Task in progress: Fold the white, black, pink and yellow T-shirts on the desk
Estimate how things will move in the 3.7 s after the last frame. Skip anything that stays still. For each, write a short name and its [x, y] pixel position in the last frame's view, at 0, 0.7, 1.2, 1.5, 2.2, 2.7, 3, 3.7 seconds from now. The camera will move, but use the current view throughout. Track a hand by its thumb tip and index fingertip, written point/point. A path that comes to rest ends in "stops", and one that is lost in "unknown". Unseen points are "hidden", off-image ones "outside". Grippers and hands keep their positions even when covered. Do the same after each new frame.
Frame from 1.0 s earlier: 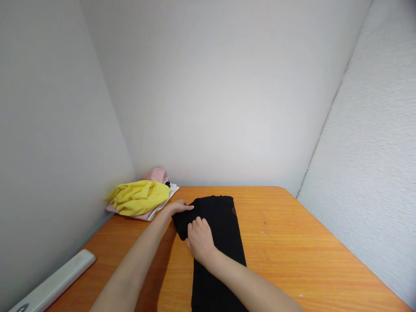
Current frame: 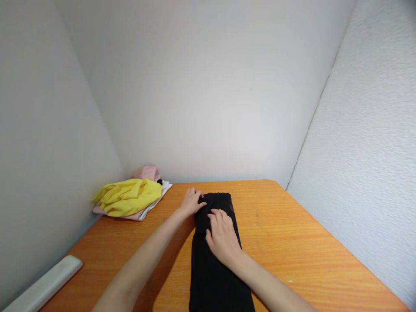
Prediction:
black T-shirt with red print: [216, 244] [216, 246] [215, 249] [217, 255] [220, 276] [216, 257] stops
left hand: [204, 204]/[202, 199] [199, 233]/[206, 223] [196, 247]/[209, 233] [196, 286]/[208, 257] outside [194, 252]/[193, 258] [203, 256]/[206, 241] [195, 243]/[186, 233]
right hand: [209, 232]/[209, 219] [223, 284]/[218, 249] [235, 302]/[226, 253] outside/[236, 281] outside [240, 247]/[241, 255] [234, 252]/[235, 241] [239, 250]/[248, 243]

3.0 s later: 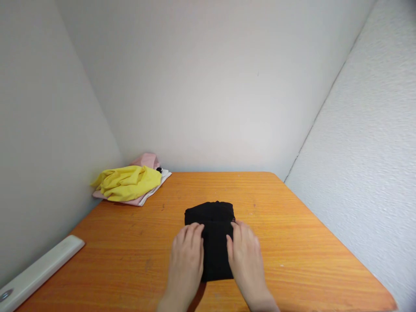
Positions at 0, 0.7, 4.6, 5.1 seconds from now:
black T-shirt with red print: [213, 241] [212, 242] [325, 251] [325, 251]
left hand: [199, 240]/[202, 227] [191, 229]/[183, 219] unknown
right hand: [229, 238]/[230, 228] [234, 237]/[242, 231] unknown

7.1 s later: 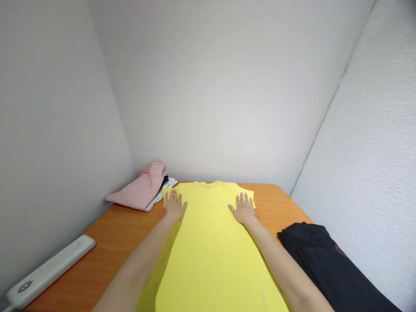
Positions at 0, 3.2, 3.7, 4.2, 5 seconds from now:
yellow T-shirt: [211, 243] [201, 249] [203, 254] [203, 248] [204, 222]
right hand: [229, 207]/[237, 197] [179, 189]/[182, 186] [198, 208]/[204, 198] [190, 204]/[195, 193] [189, 208]/[192, 196]

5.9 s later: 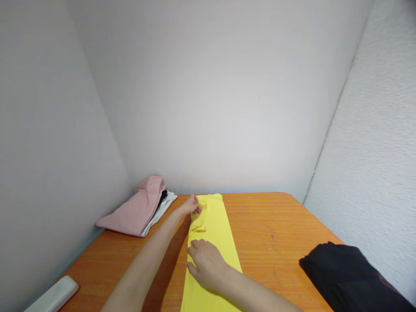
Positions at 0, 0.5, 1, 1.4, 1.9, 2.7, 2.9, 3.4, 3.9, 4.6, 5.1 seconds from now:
yellow T-shirt: [213, 247] [211, 244] [211, 239] [214, 242] [214, 254] outside outside outside outside [217, 303] [214, 298]
left hand: [200, 205]/[202, 204] [196, 200]/[196, 201] [198, 199]/[196, 198] [199, 216]/[206, 208] [198, 215]/[205, 207] outside/[199, 296] outside outside unknown
right hand: [188, 261]/[190, 252] [194, 231]/[193, 231] [199, 244]/[194, 234] [184, 254]/[187, 233] [190, 264]/[189, 241] outside outside outside outside [231, 227]/[233, 229] [223, 224]/[227, 230]

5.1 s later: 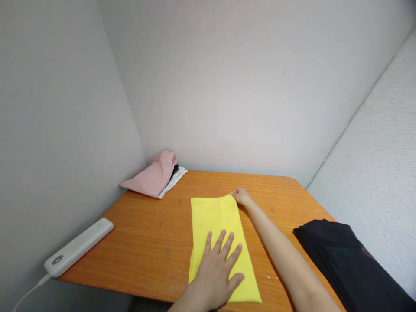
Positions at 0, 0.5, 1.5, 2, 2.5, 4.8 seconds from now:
yellow T-shirt: [220, 243] [219, 248] [259, 269] [398, 261] [382, 274] [379, 268]
pink T-shirt: [153, 176] [153, 176] [153, 176] [153, 176] [153, 176] [252, 244]
left hand: [245, 280]/[245, 247] [213, 220]/[215, 205] unknown
right hand: [230, 196]/[233, 200] [218, 223]/[221, 208] [270, 273]/[270, 273] outside outside [301, 254]/[301, 237]

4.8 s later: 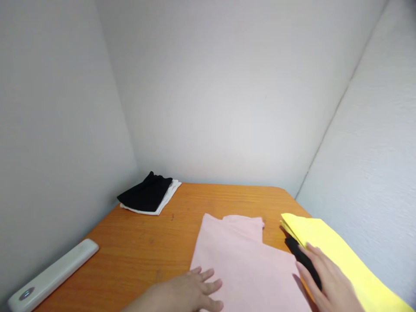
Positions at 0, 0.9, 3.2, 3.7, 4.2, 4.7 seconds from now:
pink T-shirt: [247, 264] [234, 302] [225, 226] [212, 222] [212, 228] [213, 232]
left hand: outside/[227, 310] [221, 230]/[230, 253] [184, 176]/[180, 163] [166, 196]/[165, 191] [178, 194]/[176, 185] [188, 199]/[184, 192]
right hand: [295, 270]/[294, 251] [264, 284]/[253, 278] [253, 179]/[262, 163] [237, 207]/[240, 199] [236, 202]/[242, 194] [240, 200]/[245, 193]

